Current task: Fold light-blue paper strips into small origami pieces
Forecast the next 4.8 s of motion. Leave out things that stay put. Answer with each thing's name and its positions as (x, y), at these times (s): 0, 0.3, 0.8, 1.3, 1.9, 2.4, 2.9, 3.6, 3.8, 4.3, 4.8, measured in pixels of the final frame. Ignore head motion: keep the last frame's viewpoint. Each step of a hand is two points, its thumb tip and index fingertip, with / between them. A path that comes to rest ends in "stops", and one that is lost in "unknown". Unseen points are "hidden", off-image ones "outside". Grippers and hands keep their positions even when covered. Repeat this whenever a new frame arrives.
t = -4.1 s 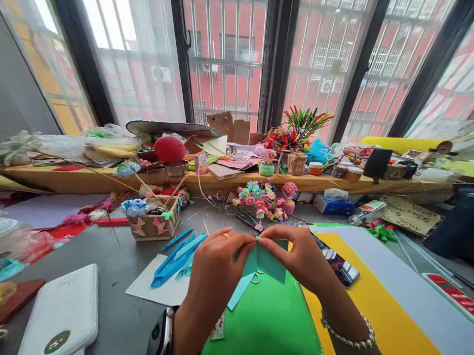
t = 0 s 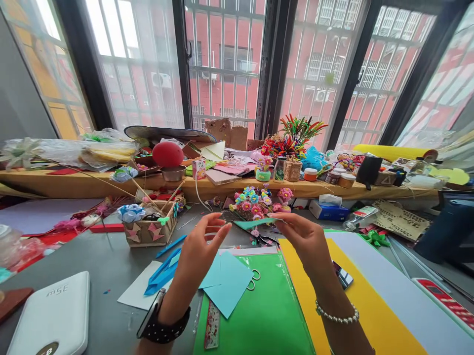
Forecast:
light-blue paper strip: (256, 223) (239, 229) (246, 232) (244, 228) (234, 225) (258, 266) (257, 265) (259, 268) (260, 270) (252, 258) (252, 261)
left hand: (232, 224)/(225, 217) (240, 228)/(240, 239) (246, 233)/(248, 238) (225, 219)/(242, 225) (235, 225)/(234, 224) (262, 262)/(267, 259) (259, 253)/(258, 260) (260, 253)/(263, 257) (260, 254)/(263, 257) (250, 244)/(250, 253) (254, 247)/(251, 254)
right hand: (276, 224)/(271, 219) (264, 237)/(250, 240) (260, 233)/(257, 230) (266, 231)/(250, 222) (251, 247)/(242, 230) (250, 241)/(247, 242) (254, 239)/(252, 239) (253, 239)/(253, 241) (252, 239)/(252, 243) (250, 249)/(249, 254) (249, 249)/(254, 259)

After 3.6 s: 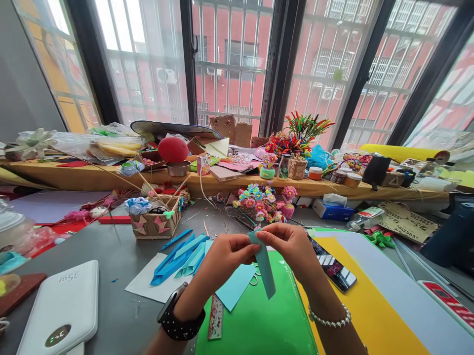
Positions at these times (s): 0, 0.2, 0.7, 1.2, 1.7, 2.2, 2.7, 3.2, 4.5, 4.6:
light-blue paper strip: (264, 263) (265, 265) (256, 253) (257, 256) (256, 247) (258, 245) (257, 246) (257, 240) (257, 246) (258, 245)
left hand: (265, 248)/(268, 253) (265, 249)/(268, 253) (255, 239)/(255, 248) (259, 242)/(256, 249) (252, 231)/(251, 242) (254, 236)/(253, 236) (255, 247)/(258, 248) (248, 238)/(249, 240) (249, 244)/(252, 248) (246, 241)/(249, 245)
right hand: (258, 234)/(258, 237) (258, 234)/(258, 238) (255, 244)/(254, 249) (254, 244)/(258, 254) (252, 245)/(262, 254) (260, 246)/(264, 253) (262, 245)/(260, 251) (276, 232)/(274, 228) (264, 246)/(260, 251) (271, 241)/(268, 246)

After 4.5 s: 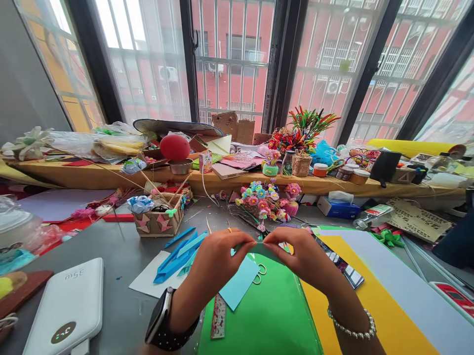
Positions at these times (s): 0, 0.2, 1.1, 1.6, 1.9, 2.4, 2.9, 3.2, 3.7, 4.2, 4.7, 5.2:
left hand: (251, 243)/(255, 247) (248, 240)/(252, 245) (254, 248)/(258, 250) (253, 250)/(258, 253) (244, 244)/(249, 248) (251, 249)/(256, 252) (237, 239)/(243, 243) (254, 251)/(257, 254) (247, 246)/(251, 251) (239, 240)/(244, 238) (239, 242)/(245, 249) (232, 233)/(235, 233)
right hand: (266, 245)/(263, 250) (274, 240)/(271, 246) (274, 245)/(269, 250) (265, 252)/(260, 252) (275, 244)/(272, 250) (263, 249)/(258, 252) (276, 243)/(272, 249) (264, 250)/(259, 254) (265, 244)/(263, 233) (264, 245)/(259, 246) (278, 227)/(272, 228) (262, 245)/(255, 245)

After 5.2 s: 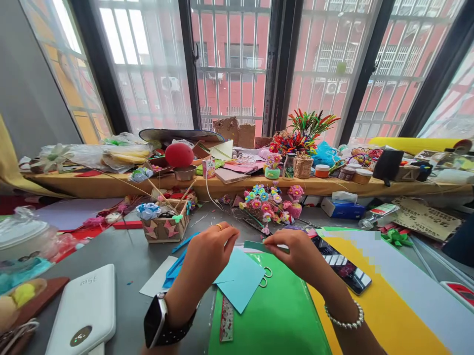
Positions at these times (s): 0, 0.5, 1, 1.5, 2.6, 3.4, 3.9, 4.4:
light-blue paper strip: (257, 247) (258, 242) (254, 247) (258, 248) (269, 237) (262, 248) (267, 251) (269, 257)
left hand: (236, 236)/(239, 236) (236, 241)/(241, 248) (237, 245)/(241, 248) (247, 246)/(250, 251) (251, 241)/(254, 230) (269, 255)/(267, 243) (274, 259)/(273, 255) (274, 263)/(274, 246)
right hand: (266, 248)/(259, 248) (285, 232)/(278, 235) (265, 247)/(257, 249) (262, 247)/(255, 248) (272, 233)/(269, 239) (259, 251)/(258, 225) (261, 252)/(260, 239) (268, 239)/(257, 232)

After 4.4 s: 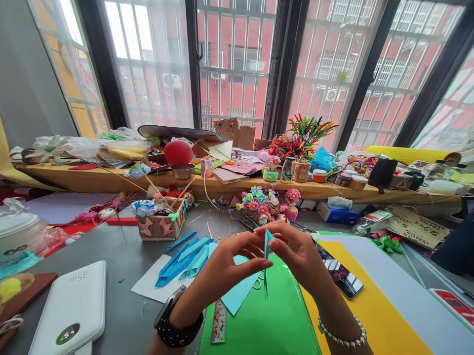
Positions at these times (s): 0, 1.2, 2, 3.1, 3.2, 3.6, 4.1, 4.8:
light-blue paper strip: (267, 258) (261, 258) (254, 265) (250, 257) (249, 258) (244, 256) (249, 263) (252, 264)
left hand: (272, 264)/(272, 248) (258, 238)/(256, 248) (250, 234)/(239, 258) (253, 233)/(254, 227) (252, 232)/(254, 228) (252, 232)/(244, 219) (261, 243)/(252, 224) (265, 246)/(255, 226)
right hand: (266, 240)/(255, 234) (266, 233)/(264, 230) (265, 247)/(251, 234) (262, 246)/(251, 233) (262, 246)/(251, 232) (263, 239)/(254, 233) (260, 237)/(260, 242) (260, 233)/(262, 241)

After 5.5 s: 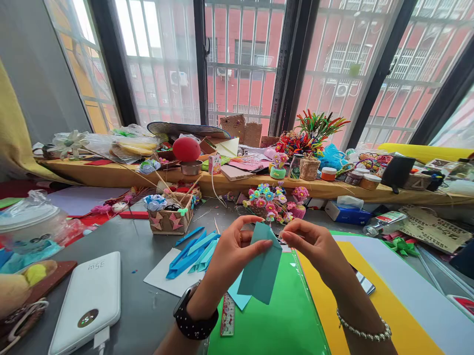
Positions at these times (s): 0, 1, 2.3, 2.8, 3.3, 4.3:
light-blue paper strip: (261, 263) (262, 261) (262, 272) (258, 268) (253, 262) (250, 270)
left hand: (274, 241)/(262, 222) (272, 237)/(261, 222) (276, 248)/(263, 230) (273, 243)/(261, 228) (267, 238)/(252, 223) (270, 251)/(264, 230)
right hand: (281, 233)/(284, 241) (275, 233)/(280, 248) (280, 230)/(284, 249) (271, 237)/(277, 251) (269, 242)/(276, 256) (266, 239)/(270, 250)

